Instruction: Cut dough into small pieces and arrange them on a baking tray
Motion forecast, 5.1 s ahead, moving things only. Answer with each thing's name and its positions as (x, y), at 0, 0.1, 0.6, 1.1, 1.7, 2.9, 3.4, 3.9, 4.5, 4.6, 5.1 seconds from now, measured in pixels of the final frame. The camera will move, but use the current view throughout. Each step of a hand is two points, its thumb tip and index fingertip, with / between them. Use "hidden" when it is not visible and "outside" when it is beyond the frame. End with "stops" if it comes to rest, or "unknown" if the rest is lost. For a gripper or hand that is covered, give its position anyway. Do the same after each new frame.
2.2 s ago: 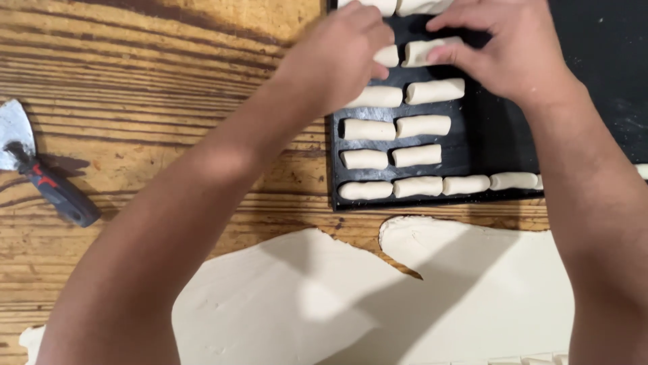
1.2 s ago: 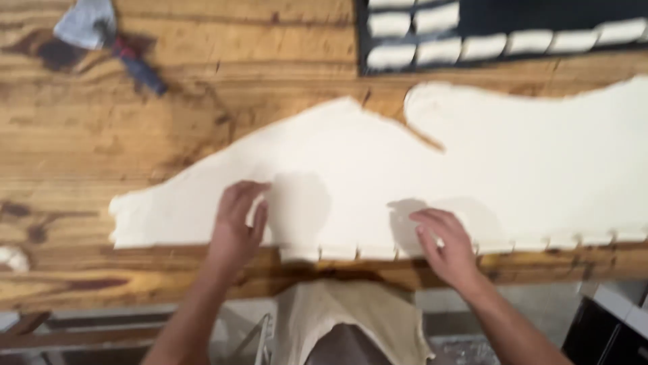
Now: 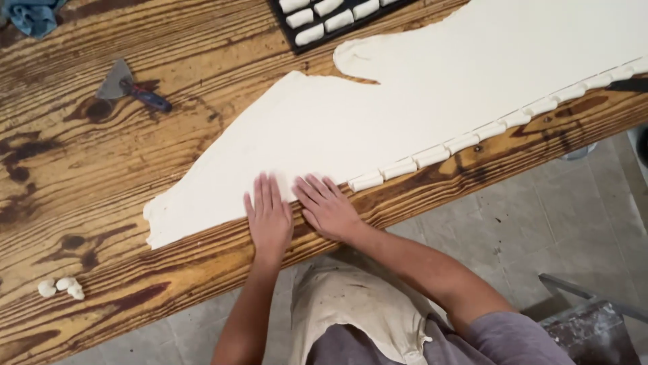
small dough roll: (269, 211) (269, 224) (326, 82) outside outside stops
small dough roll: (322, 208) (331, 216) (409, 67) outside outside stops
small dough roll: (366, 181) (366, 181) (366, 181) (366, 181) (366, 181) (336, 195) (354, 173) outside outside stops
small dough roll: (399, 168) (399, 168) (399, 168) (399, 168) (399, 168) (397, 183) (442, 168) outside outside stops
left hand: (285, 202)/(274, 177) (287, 223)/(275, 201) (330, 93)/(320, 74) outside (357, 63)/(355, 38) (354, 184)/(336, 162) (358, 174)/(360, 177) outside outside outside (461, 162)/(456, 141)
right hand: (301, 211)/(291, 189) (319, 222)/(309, 199) (410, 63)/(394, 69) outside (422, 45)/(410, 31) (378, 192)/(368, 168) (442, 160)/(426, 168) outside outside outside (474, 169)/(465, 143)

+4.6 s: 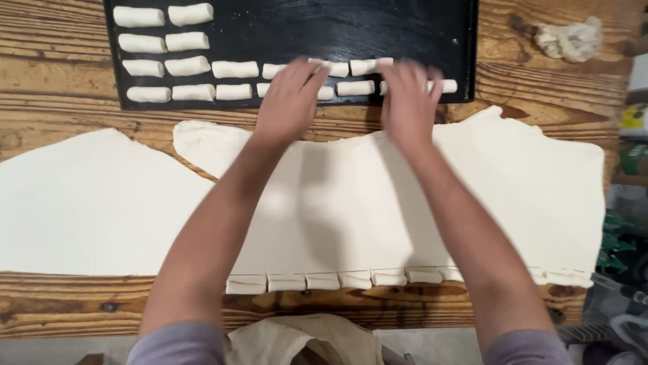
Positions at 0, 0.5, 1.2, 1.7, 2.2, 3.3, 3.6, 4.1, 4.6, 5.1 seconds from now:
small dough roll: (246, 285) (248, 285) (203, 312) (176, 326) (188, 293) (441, 72) (422, 68) (396, 70) stops
small dough roll: (287, 283) (292, 283) (278, 320) (266, 333) (256, 308) (502, 97) (458, 68) (438, 69) stops
small dough roll: (323, 281) (323, 281) (323, 281) (323, 281) (323, 281) (323, 281) (323, 281) (323, 281) (335, 277) (263, 294)
small dough roll: (355, 280) (355, 280) (355, 280) (355, 280) (355, 280) (355, 280) (355, 280) (355, 280) (382, 278) (340, 304)
left hand: (305, 88)/(325, 67) (250, 319)/(254, 295) (221, 343)/(218, 318) (196, 343)/(192, 328) (209, 291)/(206, 262) (432, 82)/(444, 67) (414, 72)/(422, 65) (414, 84)/(413, 74) (342, 309)/(344, 288) (276, 313)/(277, 300)
right hand: (400, 98)/(379, 68) (280, 318)/(282, 288) (255, 338)/(259, 317) (249, 352)/(244, 337) (222, 319)/(220, 292) (501, 102)/(519, 83) (469, 71)/(467, 60) (473, 101)/(463, 79) (351, 307)/(359, 282) (339, 313)/(337, 302)

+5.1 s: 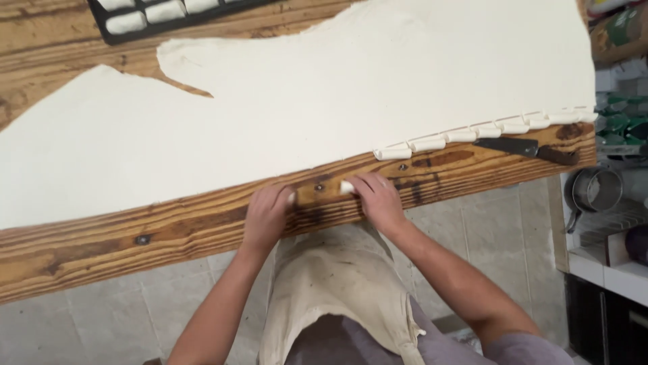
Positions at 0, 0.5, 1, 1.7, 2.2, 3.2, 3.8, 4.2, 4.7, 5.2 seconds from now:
small dough roll: (279, 198) (253, 224) (257, 222) outside outside outside stops
small dough roll: (354, 187) (368, 209) (368, 213) outside outside outside stops
small dough roll: (393, 152) (393, 152) (393, 152) (393, 152) (393, 152) (399, 138) (289, 214) (281, 179) (250, 173) outside
small dough roll: (428, 144) (428, 144) (428, 144) hidden hidden (430, 140) (400, 196) (400, 164) (421, 148) outside
left hand: (294, 199)/(292, 190) (271, 224)/(266, 203) (266, 232)/(261, 208) outside outside (396, 145)/(402, 134) (300, 215)/(303, 202) (301, 165)/(285, 136) (252, 172)/(261, 174) outside
right hand: (353, 189)/(349, 180) (353, 216)/(348, 192) (357, 221)/(350, 199) outside outside (417, 142)/(415, 133) (387, 198)/(387, 186) (376, 162)/(380, 132) (426, 136)/(412, 146) outside

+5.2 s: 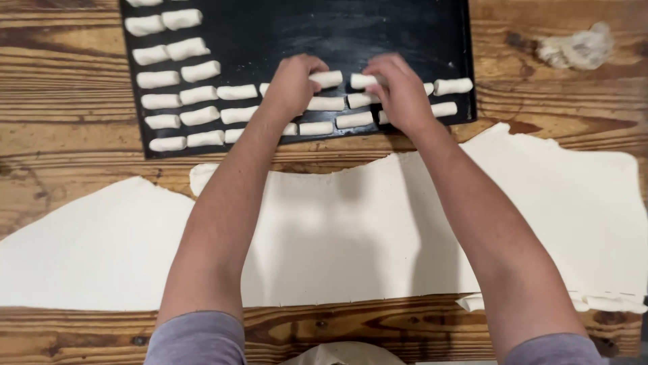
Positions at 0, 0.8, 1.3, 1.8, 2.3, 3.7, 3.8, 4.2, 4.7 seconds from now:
small dough roll: (471, 302) (471, 302) (471, 302) (485, 286) (385, 363) (408, 141) (418, 89) (420, 64) (417, 63)
small dough roll: (512, 302) (512, 302) (512, 302) (522, 294) (483, 350) (514, 139) (491, 91) (452, 63) (459, 57)
left hand: (317, 86)/(327, 73) (296, 220)/(298, 201) outside/(469, 353) (485, 297)/(485, 280) outside/(400, 352) (414, 156)/(413, 131) (420, 102)/(421, 81) (410, 66)/(422, 57) (463, 179)/(465, 161)
right hand: (368, 85)/(366, 73) (376, 283)/(379, 286) outside (500, 299)/(507, 286) outside/(479, 345) (518, 145)/(522, 114) (496, 98)/(498, 80) (455, 63)/(452, 56) (516, 232)/(490, 221)

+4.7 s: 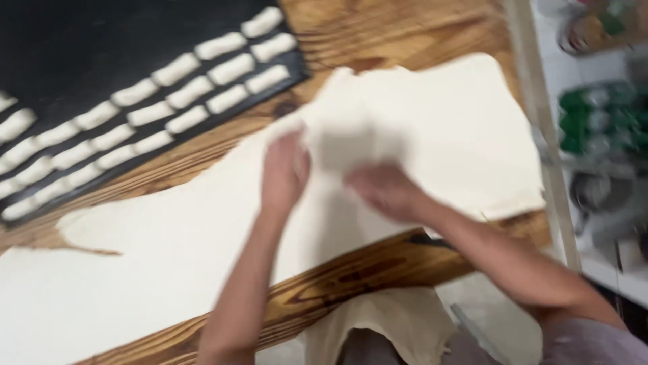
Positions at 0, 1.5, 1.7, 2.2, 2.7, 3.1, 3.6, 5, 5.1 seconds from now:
small dough roll: hidden (313, 341) (314, 312) (311, 333) (148, 221) (42, 97) stops
small dough roll: hidden (426, 290) (403, 269) (423, 289) (227, 180) (69, 90) (82, 81) stops
small dough roll: (499, 216) (499, 216) (499, 216) (499, 216) hidden hidden hidden (540, 196) (449, 232)
small dough roll: (528, 207) (528, 207) (528, 207) (528, 207) hidden hidden hidden (555, 196) (470, 227)
left hand: (302, 151)/(301, 131) (332, 338)/(313, 325) (333, 284)/(304, 263) (326, 344)/(319, 331) (160, 227)/(145, 210) (39, 108)/(33, 95) (23, 126)/(3, 106) (329, 325)/(327, 302) (336, 325)/(335, 302)
right hand: (360, 189)/(347, 182) (416, 303)/(412, 284) (367, 290)/(367, 247) (419, 300)/(412, 293) (216, 201)/(218, 169) (64, 93)/(50, 87) (97, 109)/(53, 89) (546, 206)/(551, 188) (450, 246)/(451, 227)

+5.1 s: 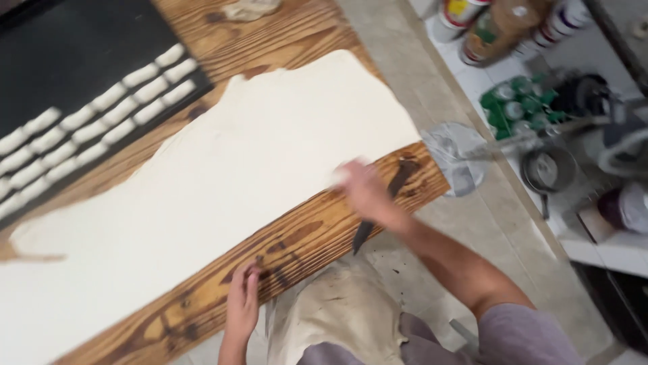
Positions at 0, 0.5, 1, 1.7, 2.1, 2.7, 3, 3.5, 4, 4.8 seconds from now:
small dough roll: (340, 179) (266, 252) (222, 290) (222, 298) (105, 151) (80, 94) (79, 93) (79, 93) (79, 93) hidden
small dough roll: (352, 169) (286, 236) (308, 238) (311, 238) (180, 126) (98, 79) (100, 79) (100, 79) (100, 79) hidden
left hand: (252, 276)/(255, 262) (264, 260)/(262, 250) (229, 289)/(219, 274) (225, 306)/(225, 289) (109, 157)/(99, 140) (73, 100)/(71, 92) (49, 113)/(48, 78) (87, 338)/(81, 312) outside/(56, 342) outside
right hand: (340, 188)/(338, 173) (281, 246)/(277, 236) (291, 248)/(278, 238) (303, 249)/(295, 242) (161, 136)/(160, 120) (81, 78)/(74, 74) (76, 76)/(54, 61) (204, 253)/(200, 236) (180, 317)/(179, 297) outside

